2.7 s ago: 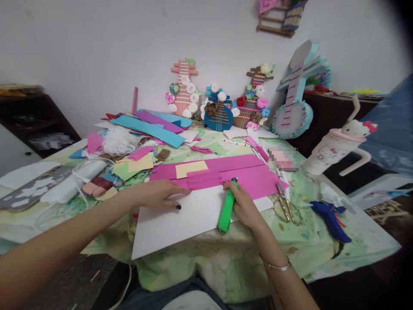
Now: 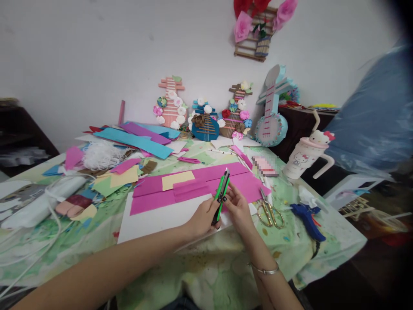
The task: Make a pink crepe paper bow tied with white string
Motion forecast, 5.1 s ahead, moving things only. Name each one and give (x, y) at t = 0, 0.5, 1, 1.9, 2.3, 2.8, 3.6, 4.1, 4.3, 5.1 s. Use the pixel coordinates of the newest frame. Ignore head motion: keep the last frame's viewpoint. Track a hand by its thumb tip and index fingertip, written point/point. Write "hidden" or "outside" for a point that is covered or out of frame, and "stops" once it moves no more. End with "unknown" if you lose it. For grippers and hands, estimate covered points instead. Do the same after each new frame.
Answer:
green utility knife: (221, 197) (223, 196) (226, 195) (244, 191) (239, 192) (233, 188) (230, 188) (229, 189) (228, 190) (233, 193)
left hand: (223, 198)/(223, 207) (219, 191)/(222, 211) (231, 208)/(227, 221) (217, 208)/(218, 210) (194, 184)/(191, 182) (192, 181)/(190, 181) (192, 178)/(191, 181) (197, 188)/(206, 191) stops
right hand: (223, 197)/(226, 180) (222, 195)/(227, 178) (227, 191)/(228, 182) (241, 194)/(239, 187) (243, 197)/(240, 190) (238, 192)/(233, 187) (234, 191)/(225, 187) (234, 189)/(222, 186) (235, 189)/(221, 185) (240, 192)/(226, 189)

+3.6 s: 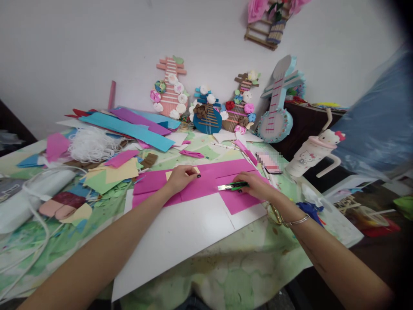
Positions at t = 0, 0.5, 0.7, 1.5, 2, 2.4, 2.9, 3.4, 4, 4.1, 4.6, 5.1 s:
green utility knife: (237, 186) (237, 186) (237, 188) (242, 191) (240, 190) (236, 189) (238, 192) (233, 190) (234, 191) (232, 191) (234, 195) (228, 194)
left hand: (200, 174)/(197, 178) (205, 185)/(214, 189) (205, 185)/(216, 188) (204, 185)/(214, 187) (202, 183)/(212, 186) stops
right hand: (242, 189)/(233, 184) (243, 187)/(230, 183) (243, 187)/(229, 183) (249, 190)/(235, 187) (248, 189)/(234, 185) (242, 189)/(229, 185) (245, 191)/(231, 187) (236, 189)/(224, 185) (239, 191)/(226, 186) (236, 191)/(224, 186) (240, 195)/(228, 189) (234, 195)/(222, 190)

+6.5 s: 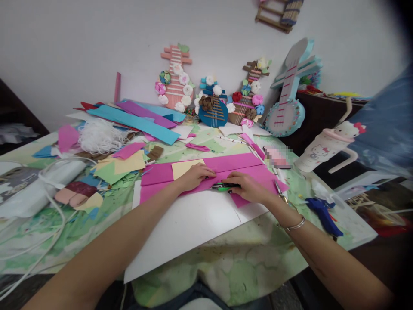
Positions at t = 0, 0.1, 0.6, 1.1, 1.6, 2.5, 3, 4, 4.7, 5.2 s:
green utility knife: (225, 187) (225, 187) (225, 189) (225, 191) (219, 189) (217, 193) (215, 192) (243, 164) (249, 168) (249, 168)
small pink crepe paper piece: (207, 183) (207, 183) (207, 182) (208, 183) (206, 182) (207, 183) (206, 183) (203, 178) (204, 166) (209, 169)
left hand: (206, 175)/(217, 177) (206, 175)/(217, 177) (205, 175)/(217, 177) (205, 175)/(217, 178) (204, 175)/(218, 177) (204, 175)/(217, 178) (204, 175)/(217, 178) (204, 170)/(208, 158) (203, 157)/(198, 150) (202, 165)/(201, 155)
right hand: (232, 188)/(220, 183) (231, 188)/(220, 183) (233, 190)/(220, 184) (233, 191)/(220, 186) (223, 190)/(212, 185) (225, 194)/(213, 188) (221, 193)/(209, 187) (243, 168)/(241, 165) (214, 172)/(217, 156) (222, 171)/(223, 156)

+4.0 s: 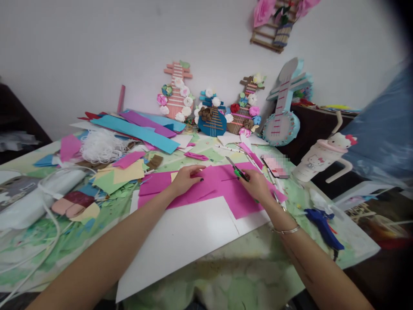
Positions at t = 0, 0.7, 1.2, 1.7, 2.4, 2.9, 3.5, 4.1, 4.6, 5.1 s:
small pink crepe paper piece: (201, 188) (202, 176) (207, 178) (207, 182) (209, 182) (212, 185) (209, 188) stops
left hand: (202, 180)/(206, 168) (201, 167)/(197, 159) (201, 175)/(199, 165) (199, 180)/(196, 168) (205, 194)/(214, 174) (208, 190)/(212, 194) (199, 191)/(207, 198) (203, 191)/(207, 194) (202, 192)/(204, 191) (201, 192)/(204, 192)
right hand: (241, 177)/(239, 175) (212, 182)/(215, 166) (219, 181)/(221, 165) (221, 190)/(211, 187) (216, 184)/(216, 183) (219, 192)/(213, 187) (217, 192)/(213, 195) (213, 191)/(210, 195) stops

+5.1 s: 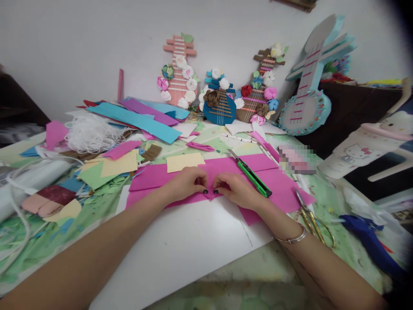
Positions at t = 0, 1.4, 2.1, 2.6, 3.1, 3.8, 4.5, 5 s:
left hand: (204, 190)/(207, 189) (207, 191)/(212, 197) (206, 191)/(209, 192) (212, 191)/(209, 194) (212, 194)/(208, 193) (213, 196)/(218, 196) (213, 199)/(216, 191) (213, 198)/(219, 196)
right hand: (219, 188)/(214, 191) (218, 188)/(212, 192) (219, 188)/(213, 191) (218, 189)/(213, 191) (218, 189)/(212, 191) (223, 186)/(221, 186) (220, 191)/(222, 185) (222, 188)/(225, 182)

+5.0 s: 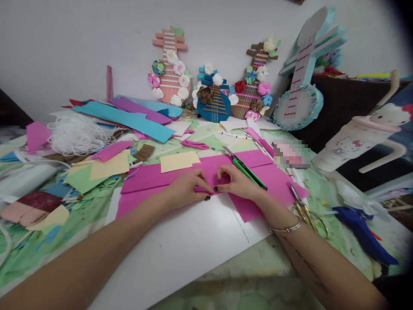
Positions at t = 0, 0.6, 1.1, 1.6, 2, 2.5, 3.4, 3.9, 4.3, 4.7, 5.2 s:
left hand: (208, 196)/(214, 194) (201, 203)/(207, 211) (200, 191)/(204, 192) (201, 195)/(201, 194) (199, 195)/(201, 193) (200, 195)/(200, 192) (199, 193)/(196, 193) (203, 195)/(198, 193) (203, 195)/(198, 193) (203, 195)/(197, 192) (197, 191)/(197, 188)
right hand: (218, 186)/(221, 180) (219, 186)/(221, 180) (219, 188)/(212, 193) (219, 195)/(207, 202) (219, 198)/(206, 204) stops

